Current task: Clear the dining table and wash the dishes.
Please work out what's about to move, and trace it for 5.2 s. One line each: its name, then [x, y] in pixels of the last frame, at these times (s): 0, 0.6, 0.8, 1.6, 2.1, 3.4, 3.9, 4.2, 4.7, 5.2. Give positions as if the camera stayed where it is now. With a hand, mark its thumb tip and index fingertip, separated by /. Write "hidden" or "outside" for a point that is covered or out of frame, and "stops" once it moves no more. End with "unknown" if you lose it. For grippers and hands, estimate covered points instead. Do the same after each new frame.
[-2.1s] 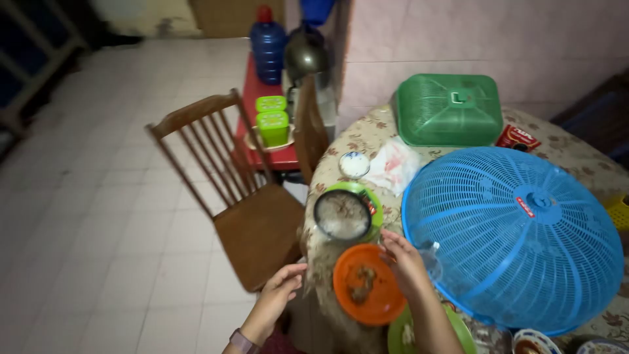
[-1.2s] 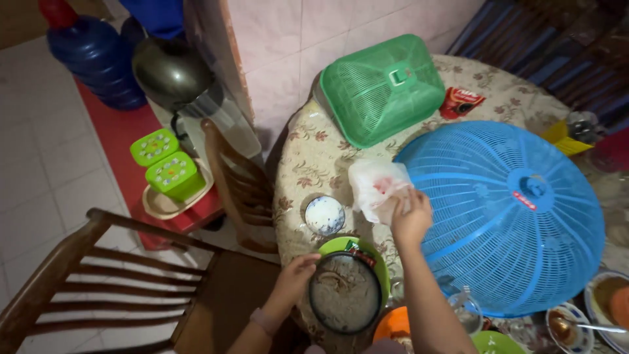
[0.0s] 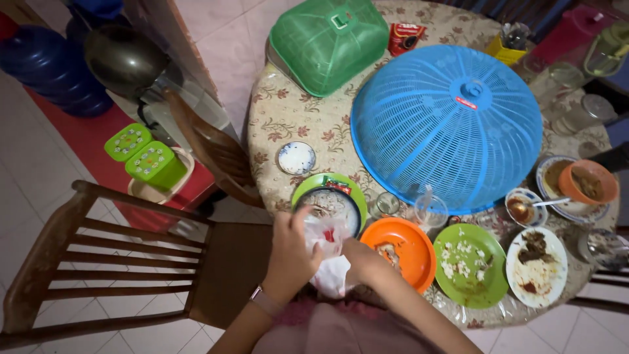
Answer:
white plastic bag: [327, 254] [352, 273] [355, 286] [364, 301] [374, 296] [447, 280] [427, 266] [394, 244] [362, 243] [354, 257]
left hand: [319, 244]/[310, 210] [322, 259]/[331, 249] [333, 268]/[345, 261] [331, 271]/[348, 272] [343, 272]/[362, 263] [434, 291]/[451, 268] [407, 261]/[414, 238] [361, 243]/[363, 229] [338, 238]/[337, 223] [334, 239]/[327, 240]
right hand: [339, 284]/[346, 252] [368, 291]/[365, 268] [370, 313]/[358, 273] [412, 286]/[409, 285] [409, 285]/[408, 281] [467, 288]/[459, 263] [456, 268]/[448, 255] [426, 267]/[428, 240] [383, 264]/[380, 245] [377, 252]/[389, 227]

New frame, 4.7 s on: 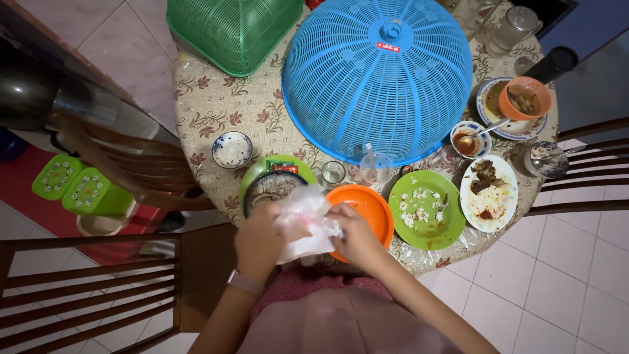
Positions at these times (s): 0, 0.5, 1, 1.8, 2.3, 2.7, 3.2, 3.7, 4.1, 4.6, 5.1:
white plastic bag: [306, 224] [301, 240] [300, 233] [297, 218] [294, 209] [288, 216] [298, 218] [310, 205] [255, 215] [321, 247] [383, 254]
left hand: [281, 226]/[276, 212] [278, 227]/[273, 230] [272, 225]/[264, 226] [281, 214]/[272, 189] [281, 211]/[264, 187] [272, 219]/[260, 187] [273, 212]/[272, 191] [281, 208]/[284, 179] [222, 226]/[227, 200] [290, 247]/[297, 225] [359, 252]/[358, 229]
right hand: [332, 238]/[324, 221] [323, 229]/[329, 201] [310, 229]/[345, 195] [317, 227]/[333, 177] [316, 225]/[328, 184] [313, 229]/[314, 198] [341, 215]/[334, 208] [341, 213]/[343, 190] [366, 210]/[374, 216] [423, 228]/[426, 229] [474, 230]/[472, 231]

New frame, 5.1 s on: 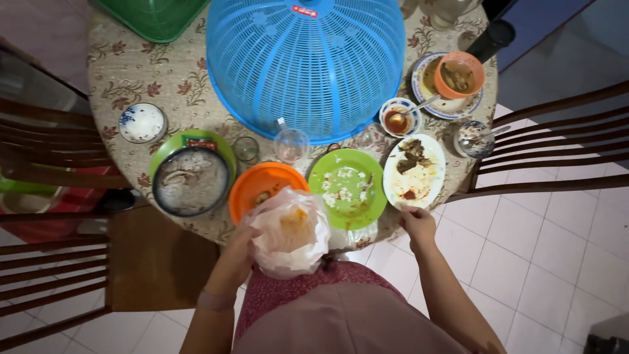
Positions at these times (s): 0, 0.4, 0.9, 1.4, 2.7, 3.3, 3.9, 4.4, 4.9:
white plastic bag: [289, 232] [277, 223] [230, 201] [144, 124] [188, 113] stops
white oval plate: [414, 173] [412, 175] [416, 177] [375, 184] [312, 209] [296, 213] [367, 192] [397, 179] [342, 209]
small patterned bowl with rice residue: [474, 140] [474, 140] [474, 140] [474, 140] [474, 140] [474, 140] [474, 140] [459, 150] [412, 177]
metal spoon: [485, 136] [485, 136] [485, 136] [485, 136] [485, 136] [485, 136] [485, 136] [485, 136] [423, 169]
left hand: [259, 230]/[265, 207] [249, 228]/[252, 199] [200, 216]/[201, 193] [110, 138]/[91, 124] [273, 223]/[265, 210] [263, 220]/[266, 206] [326, 192]/[327, 182] [351, 185]/[345, 176] [297, 219]/[295, 208]
right hand: [403, 209]/[402, 210] [415, 208]/[413, 206] [418, 213]/[419, 208] [396, 221]/[395, 214] [354, 207]/[351, 208] [342, 235]/[343, 225] [378, 170]/[357, 156] [471, 159]/[476, 154] [426, 184]/[428, 176]

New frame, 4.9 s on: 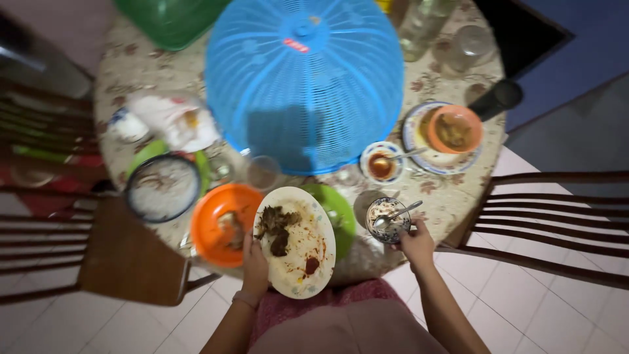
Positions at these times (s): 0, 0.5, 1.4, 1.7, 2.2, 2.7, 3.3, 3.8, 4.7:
white oval plate: [294, 242] [208, 253] [225, 252] [238, 256] [245, 256] [240, 264] [239, 265] [236, 261] [231, 257]
small patterned bowl with rice residue: [387, 219] [349, 218] [300, 219] [294, 219] stops
metal spoon: [397, 214] [357, 215] [312, 216] [319, 214] [191, 274] [224, 228] [220, 230] [229, 224] [226, 218]
left hand: [257, 240]/[259, 227] [166, 256]/[173, 242] [184, 245]/[190, 232] [199, 243]/[206, 232] [209, 240]/[220, 228] [204, 244]/[217, 231] [203, 236]/[224, 231] [200, 233]/[221, 231] [192, 233]/[211, 226]
right hand: [400, 229]/[406, 221] [362, 231]/[371, 224] [332, 213]/[329, 198] [335, 214]/[334, 203] [227, 267]/[223, 263] [256, 227]/[251, 226] [236, 236]/[236, 234] [258, 227]/[254, 222] [254, 225]/[252, 220]

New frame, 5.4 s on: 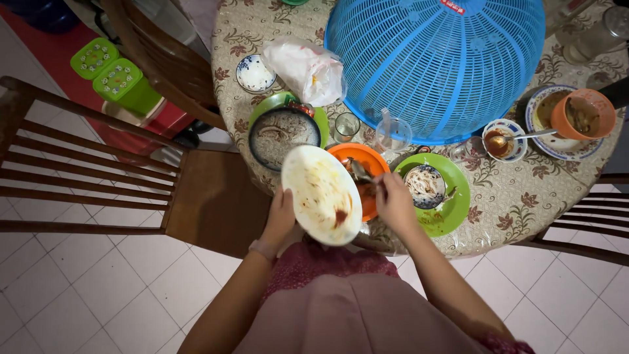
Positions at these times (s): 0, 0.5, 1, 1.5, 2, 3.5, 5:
white oval plate: [321, 195] [306, 183] [310, 180] [307, 179] [306, 180] [530, 200] [534, 193]
metal spoon: [364, 174] [335, 211] [366, 188] [366, 186] [364, 187] [530, 218] [510, 217]
blue-rimmed sauce bowl with spoon: [504, 141] [504, 141] [504, 141] [504, 141] [504, 141] [504, 141] [483, 149]
left hand: [291, 191]/[296, 182] [301, 212]/[291, 188] [304, 211]/[293, 184] [299, 210]/[289, 181] [290, 202]/[279, 176] [489, 196]/[485, 168] [496, 172]/[474, 158]
right hand: [380, 186]/[379, 180] [348, 224]/[345, 215] [366, 208]/[363, 199] [368, 201]/[369, 192] [374, 198]/[374, 190] [535, 231]/[541, 230] [505, 157]/[502, 157]

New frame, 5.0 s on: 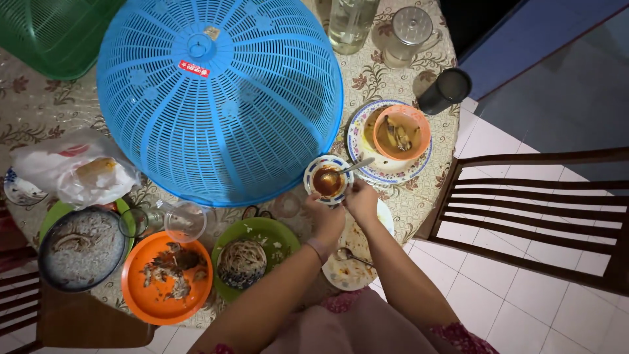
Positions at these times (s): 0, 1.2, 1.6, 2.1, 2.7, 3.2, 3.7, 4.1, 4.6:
blue-rimmed sauce bowl with spoon: [328, 180] [304, 179] [304, 175] [320, 171] [253, 148] [231, 144] [218, 139] stops
blue domed food cover: [220, 96] [220, 96] [224, 97] [210, 85] [167, 43] [160, 19] outside outside [123, 3]
left hand: [340, 205]/[317, 194] [274, 200]/[273, 205] [278, 199]/[276, 201] [252, 186]/[255, 184] [158, 114]/[155, 106] [87, 57]/[69, 42] [49, 38]/[27, 20] [43, 52]/[14, 25] [145, 126]/[141, 109]
right hand: [348, 185]/[348, 184] [325, 184]/[326, 185] [325, 181]/[327, 181] [343, 178]/[344, 181] [274, 152]/[277, 153] [242, 150]/[249, 152] [190, 145]/[188, 129] [92, 115]/[92, 99] [345, 93]/[343, 101]

